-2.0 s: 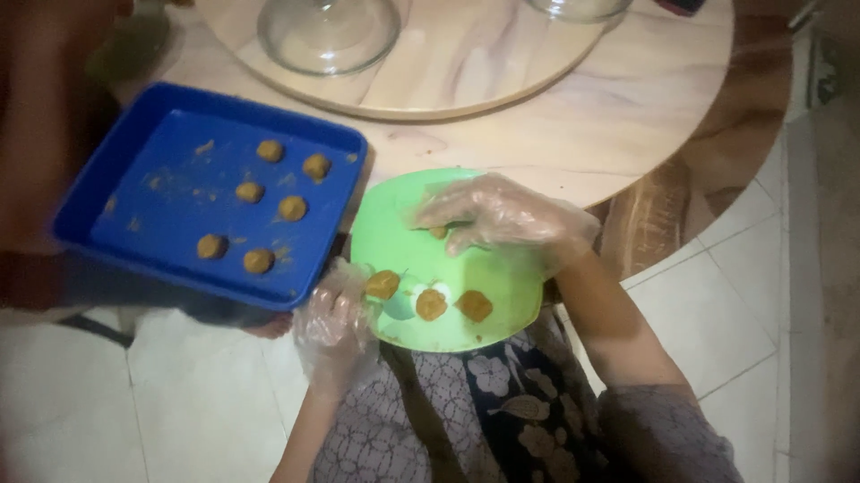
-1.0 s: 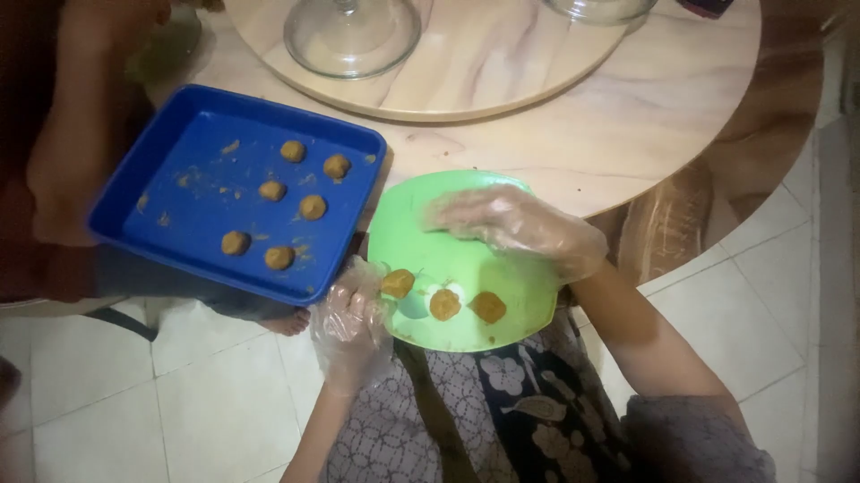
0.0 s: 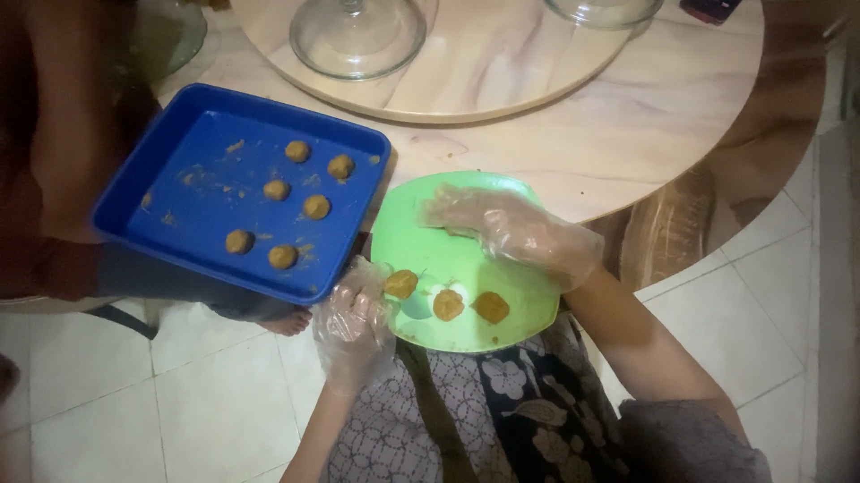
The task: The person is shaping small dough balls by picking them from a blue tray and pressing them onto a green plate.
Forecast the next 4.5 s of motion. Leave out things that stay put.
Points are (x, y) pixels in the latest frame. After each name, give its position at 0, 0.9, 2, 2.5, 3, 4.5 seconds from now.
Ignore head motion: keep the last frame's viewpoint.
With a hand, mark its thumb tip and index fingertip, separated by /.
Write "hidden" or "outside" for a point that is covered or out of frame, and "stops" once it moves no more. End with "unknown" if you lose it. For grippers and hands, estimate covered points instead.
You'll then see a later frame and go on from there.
right hand: (481, 234)/(425, 220) (452, 245)/(418, 228) (456, 238)/(431, 215) (448, 243)/(423, 222) (454, 233)/(427, 214) (461, 223)/(434, 213)

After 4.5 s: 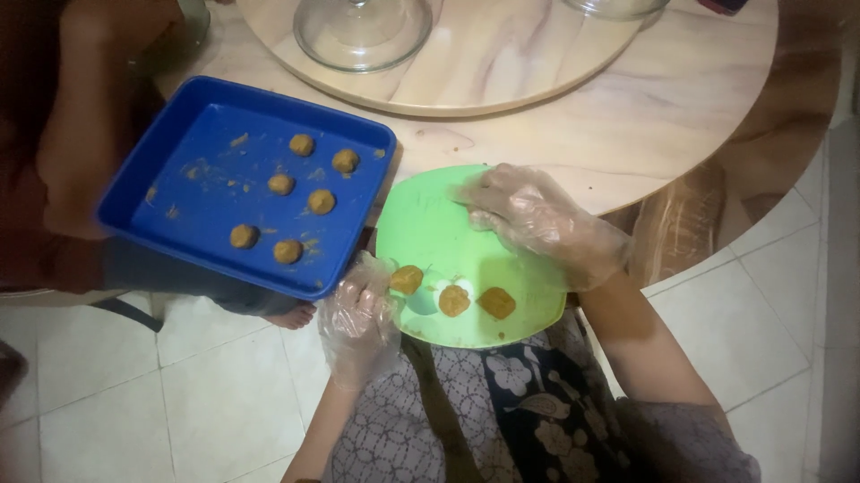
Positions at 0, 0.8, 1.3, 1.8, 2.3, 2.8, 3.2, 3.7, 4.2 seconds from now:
left hand: (390, 294)/(383, 300) (396, 294)/(386, 288) (392, 294)/(384, 297) (398, 293)/(387, 294) (393, 296)/(383, 299) (391, 292)/(382, 277) (392, 297)/(383, 285) (391, 296)/(378, 303) (388, 306)/(384, 297)
right hand: (464, 219)/(436, 209) (466, 229)/(447, 221) (469, 227)/(448, 216) (452, 232)/(432, 216) (465, 226)/(451, 220) (468, 225)/(454, 215) (467, 230)/(457, 226) (465, 238)/(464, 232) (470, 222)/(460, 213)

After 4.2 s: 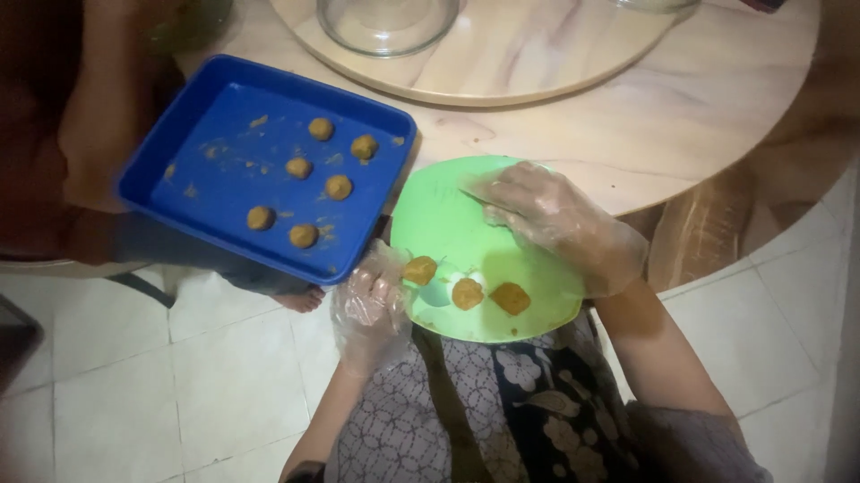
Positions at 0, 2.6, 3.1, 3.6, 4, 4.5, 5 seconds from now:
left hand: (401, 295)/(396, 286) (400, 282)/(395, 278) (407, 293)/(397, 258) (396, 287)/(395, 273) (403, 286)/(398, 282) stops

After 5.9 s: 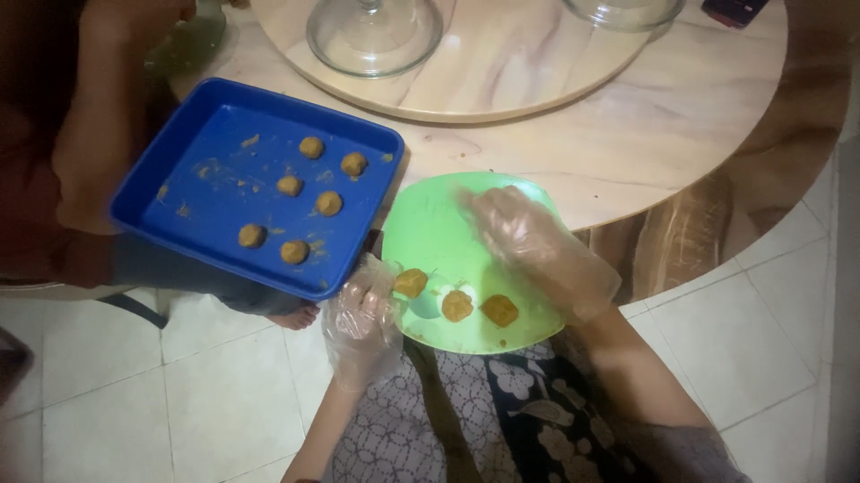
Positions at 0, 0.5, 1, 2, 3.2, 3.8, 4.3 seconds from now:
right hand: (468, 244)/(451, 230) (461, 248)/(431, 223) (484, 239)/(464, 232) (480, 245)/(474, 238) (468, 237)/(461, 230) (471, 234)/(459, 216) (462, 253)/(462, 237)

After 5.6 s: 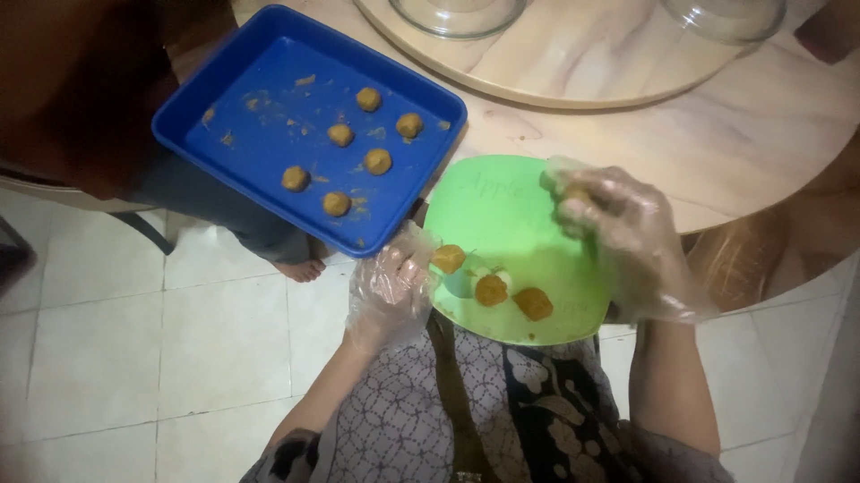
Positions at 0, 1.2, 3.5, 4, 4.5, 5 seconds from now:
small round brown dough ball: (575, 196) (554, 212) hidden hidden (331, 70) (331, 70)
lumpy brown dough ball: (532, 303) (532, 303) (532, 303) (532, 303) (532, 303) (525, 276)
left hand: (420, 272)/(412, 273) (442, 273)/(432, 257) (426, 281)/(432, 263) (409, 280)/(421, 259) (413, 282)/(410, 248) (422, 253)/(414, 245)
right hand: (539, 206)/(540, 199) (549, 224)/(531, 213) (306, 94)/(310, 98) (276, 86)/(279, 95) (539, 112)/(384, 63) (550, 309)/(527, 285)

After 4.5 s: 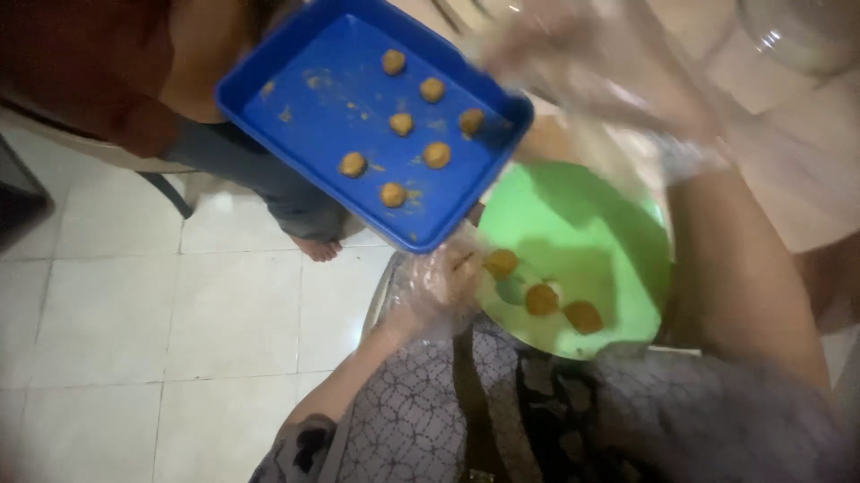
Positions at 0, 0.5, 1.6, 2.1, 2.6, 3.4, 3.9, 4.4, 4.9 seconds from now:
lumpy brown dough ball: (582, 317) (588, 290) hidden hidden (654, 264) hidden hidden (629, 273) hidden
left hand: (458, 280)/(461, 246) (472, 253)/(462, 243) (495, 276)/(481, 269) (504, 274)/(491, 267) (504, 272)/(487, 265) (496, 273)/(485, 263) (503, 286)/(491, 257) (494, 279)/(496, 244) (495, 279)/(500, 245)
right hand: (668, 131)/(515, 63) (619, 328)/(594, 300) (585, 332)/(586, 336) (594, 334)/(585, 325) (687, 309)/(658, 284) (611, 278)/(593, 260) (606, 276)/(597, 260) (630, 286)/(622, 246) (604, 280)/(589, 262)

